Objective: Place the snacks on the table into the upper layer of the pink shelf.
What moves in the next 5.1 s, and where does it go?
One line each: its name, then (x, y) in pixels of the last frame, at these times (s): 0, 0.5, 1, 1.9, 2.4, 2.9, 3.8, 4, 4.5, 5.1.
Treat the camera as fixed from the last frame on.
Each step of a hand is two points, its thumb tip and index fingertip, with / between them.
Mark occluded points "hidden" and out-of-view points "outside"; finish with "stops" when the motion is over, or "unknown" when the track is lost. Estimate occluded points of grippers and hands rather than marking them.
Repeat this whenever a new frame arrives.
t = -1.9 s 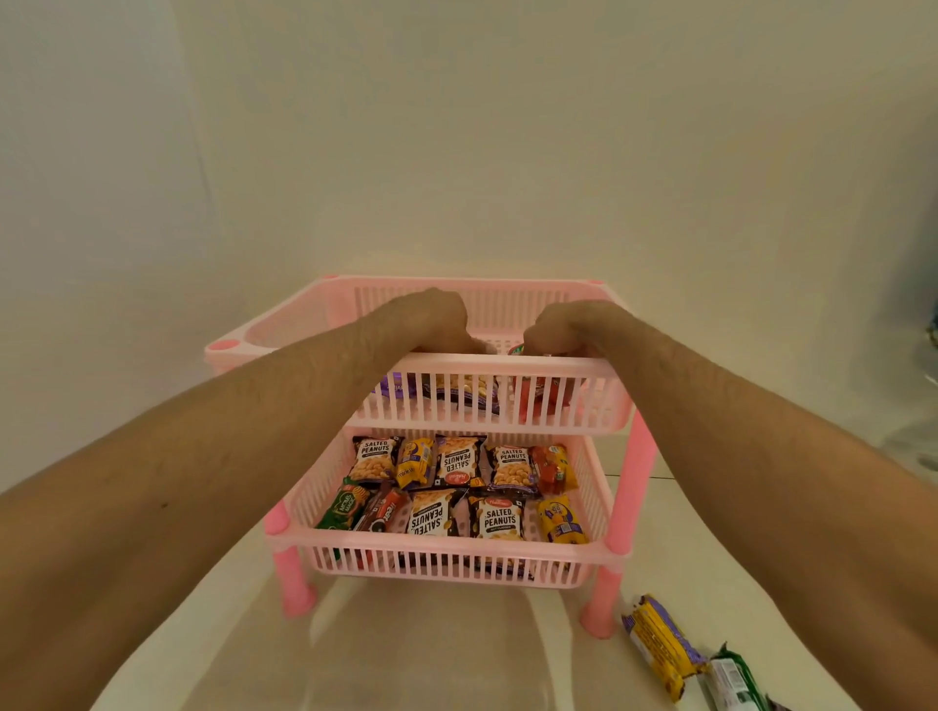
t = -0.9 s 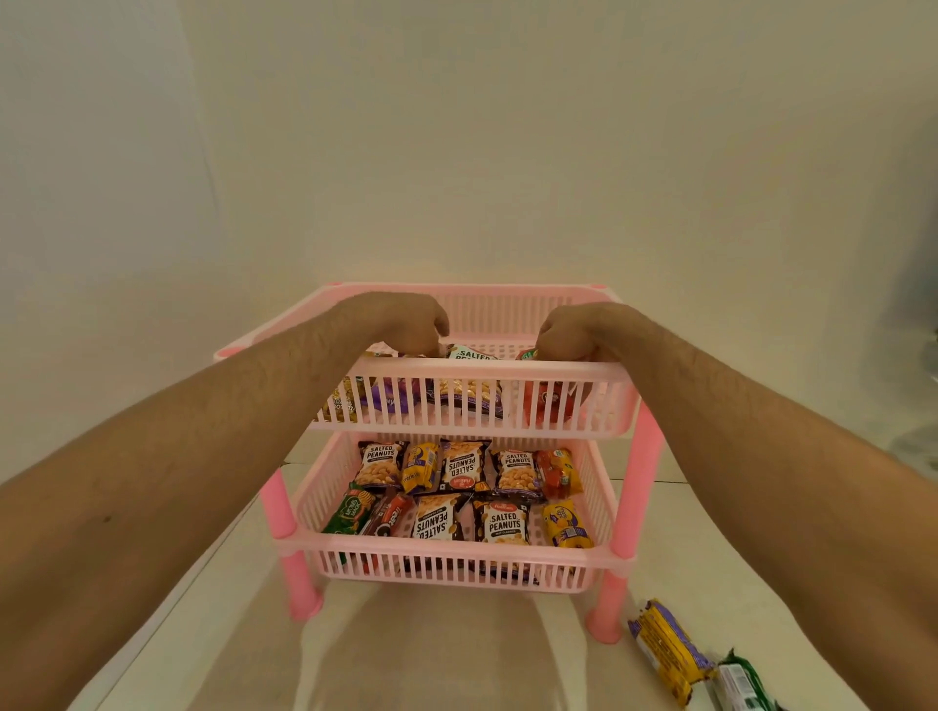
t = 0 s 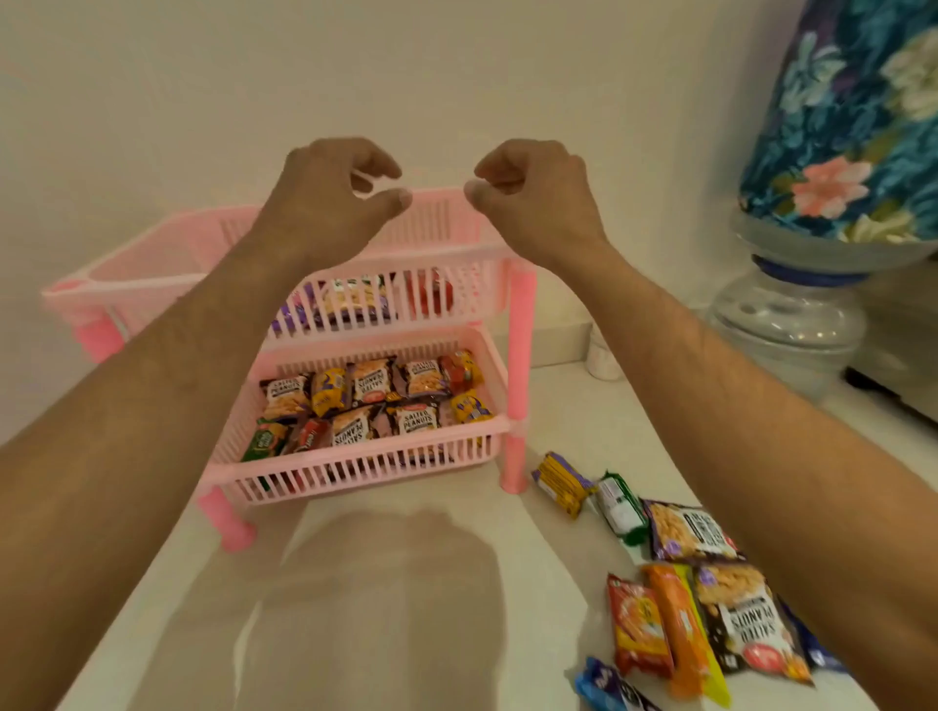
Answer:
red and yellow biscuit packet: (639, 625) (639, 625) (639, 625) (613, 557) (530, 448) (404, 266) (238, 226) (227, 251) (224, 268) (234, 259)
salted peanuts packet: (747, 620) (747, 620) (756, 619) (749, 560) (638, 434) (507, 255) (338, 192) (323, 213) (292, 256) (307, 248)
left hand: (408, 184)/(398, 169) (607, 444)/(596, 417) (688, 619)/(613, 557) (630, 544)/(585, 497) (551, 447)/(518, 390) (419, 246)/(396, 218) (269, 206)/(241, 215) (256, 234)/(233, 233) (248, 267)/(235, 265) (266, 190)/(244, 205)
right hand: (471, 178)/(478, 169) (661, 418)/(670, 398) (743, 597)/(757, 583) (723, 559)/(736, 533) (615, 429)/(622, 388) (470, 236)/(490, 216) (304, 178)/(335, 166) (299, 203)/(321, 205) (278, 241)/(293, 245) (299, 178)/(349, 186)

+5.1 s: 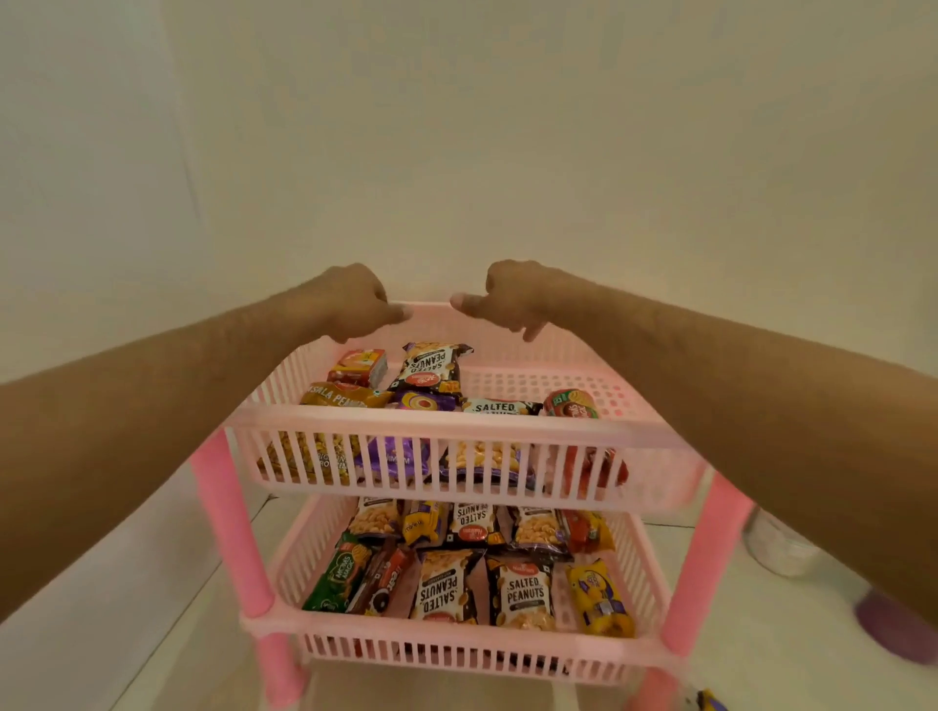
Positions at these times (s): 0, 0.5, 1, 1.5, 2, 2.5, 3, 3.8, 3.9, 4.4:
green biscuit packet: outside outside outside outside outside outside (849, 511) (532, 338) (527, 346) (509, 378)
salted peanuts packet: outside outside outside outside outside outside outside (629, 322) (614, 331) (593, 364)
left hand: (415, 303)/(388, 312) (690, 376)/(652, 381) outside outside outside outside/(845, 683) (872, 474)/(775, 415) (556, 324)/(535, 326) (549, 335)/(529, 335) (530, 371)/(510, 364)
right hand: (453, 296)/(501, 305) (744, 358)/(746, 348) outside outside outside outside outside/(932, 432) (602, 303)/(609, 309) (589, 311)/(601, 323) (577, 347)/(583, 363)

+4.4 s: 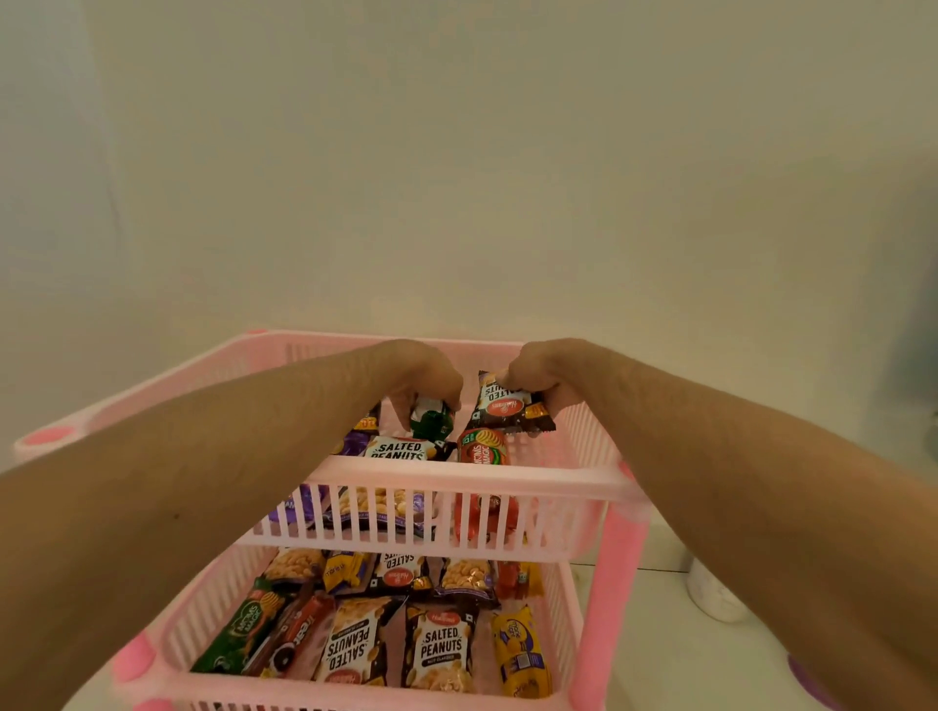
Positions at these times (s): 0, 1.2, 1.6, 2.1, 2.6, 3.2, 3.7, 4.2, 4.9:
left hand: (453, 409)/(437, 400) (448, 395)/(428, 369) (546, 389)/(519, 363) outside outside outside outside outside outside
right hand: (500, 385)/(507, 401) (523, 423)/(519, 398) (572, 375)/(577, 350) outside/(823, 664) outside outside outside outside outside

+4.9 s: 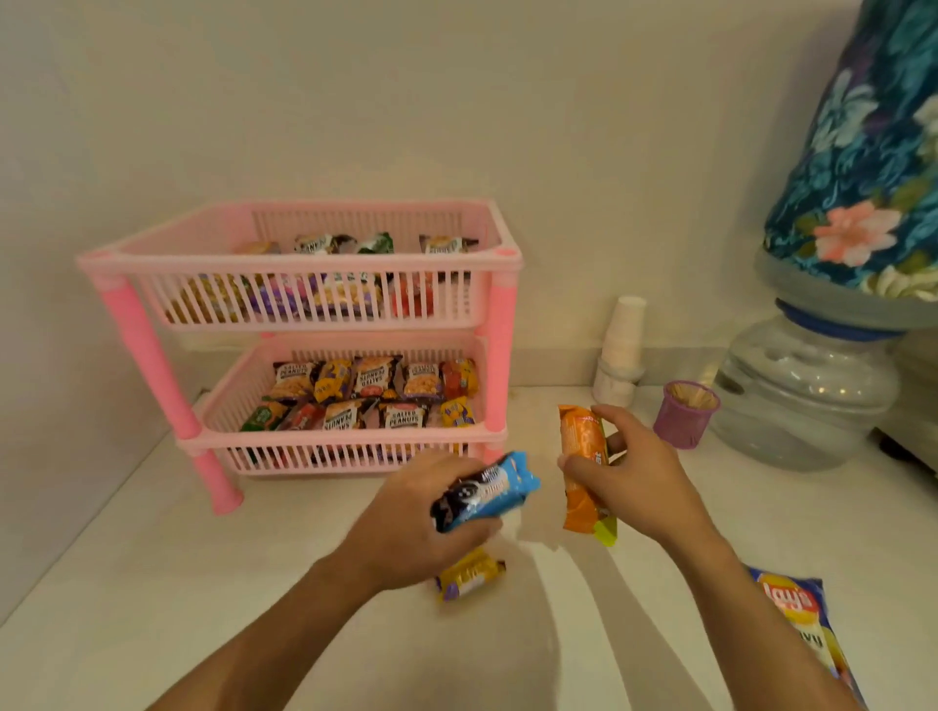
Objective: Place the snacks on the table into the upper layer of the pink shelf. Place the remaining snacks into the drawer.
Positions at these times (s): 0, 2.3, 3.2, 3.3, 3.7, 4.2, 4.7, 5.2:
orange wafer packet: (585, 471) (430, 173) (384, 227) (386, 235) (383, 241) (373, 230) hidden hidden
blue Oreo packet: (485, 491) hidden (458, 298) stops
right hand: (562, 455)/(588, 400) (418, 188)/(440, 184) (379, 237)/(399, 230) (383, 243)/(399, 238) (382, 245)/(400, 250) (392, 262)/(408, 250) (516, 216)/(525, 205) (641, 483)/(641, 459)

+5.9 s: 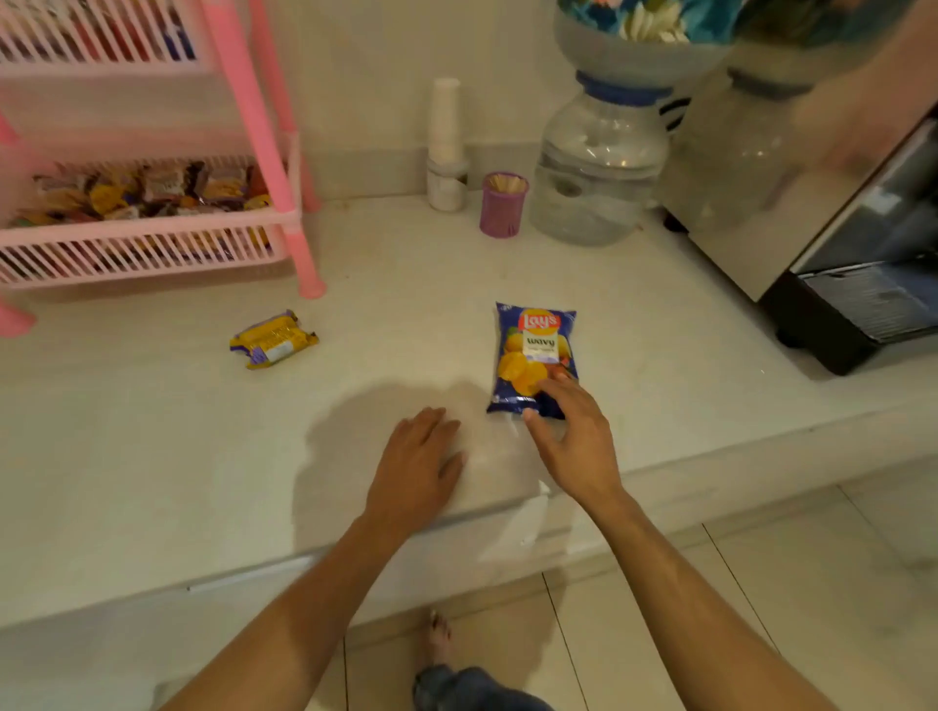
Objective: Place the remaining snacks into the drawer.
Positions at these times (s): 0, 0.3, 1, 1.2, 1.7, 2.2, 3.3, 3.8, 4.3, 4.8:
yellow and purple biscuit packet: (273, 340) (273, 340) (273, 340) (273, 340) (273, 340) (273, 340) (273, 340) (291, 331) (316, 347) (574, 431)
blue Lay's chips bag: (533, 359) (533, 359) (533, 359) (533, 359) (533, 359) (533, 359) (533, 359) (525, 361) (541, 357) (677, 420)
white drawer: (564, 525) (564, 525) (709, 485) (707, 485) (734, 512) (765, 586) (738, 584) stops
left hand: (458, 460)/(448, 431) (483, 449)/(459, 428) (534, 442)/(508, 427) (533, 440)/(504, 422) (533, 442)/(505, 421) (532, 444)/(502, 423) (441, 406)/(418, 389) (305, 355)/(267, 308) (335, 359)/(296, 347) (609, 428)/(581, 427)
right hand: (533, 415)/(544, 389) (641, 451)/(651, 432) (692, 459)/(690, 451) (694, 459)/(692, 460) (732, 518)/(732, 523) (792, 605)/(768, 600) (601, 370)/(606, 373) (523, 349)/(546, 345) (538, 357)/(549, 342) (702, 444)/(668, 405)

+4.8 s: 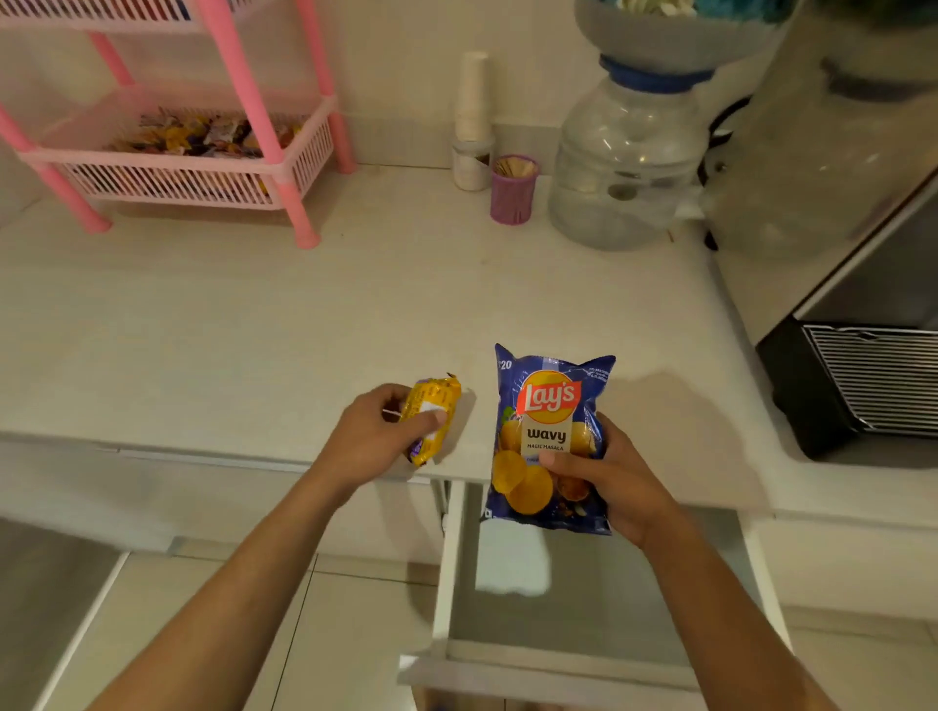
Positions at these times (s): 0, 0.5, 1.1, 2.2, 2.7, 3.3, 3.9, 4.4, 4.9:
yellow and purple biscuit packet: (428, 418) (558, 581) (540, 557) (549, 525) (560, 520) (649, 600) (649, 600) (649, 600) hidden
blue Lay's chips bag: (547, 441) (675, 592) (653, 560) (620, 543) (638, 547) (716, 606) (716, 606) (716, 606) hidden
white drawer: (601, 623) (601, 623) (601, 623) (601, 623) (601, 623) (601, 623) (617, 662) (610, 578) (604, 521)
left hand: (446, 422)/(432, 415) (555, 560)/(537, 561) (537, 542)/(521, 550) (542, 541)/(504, 519) (553, 535)/(509, 508) (591, 661)/(568, 595) (557, 698)/(554, 661) (548, 588)/(542, 566) (553, 517)/(535, 467)
right hand: (545, 470)/(555, 425) (647, 607)/(637, 556) (633, 585)/(623, 533) (595, 566)/(594, 552) (605, 568)/(614, 546) (653, 610)/(643, 586) (649, 688)/(635, 656) (660, 603)/(651, 596) (637, 523)/(661, 480)

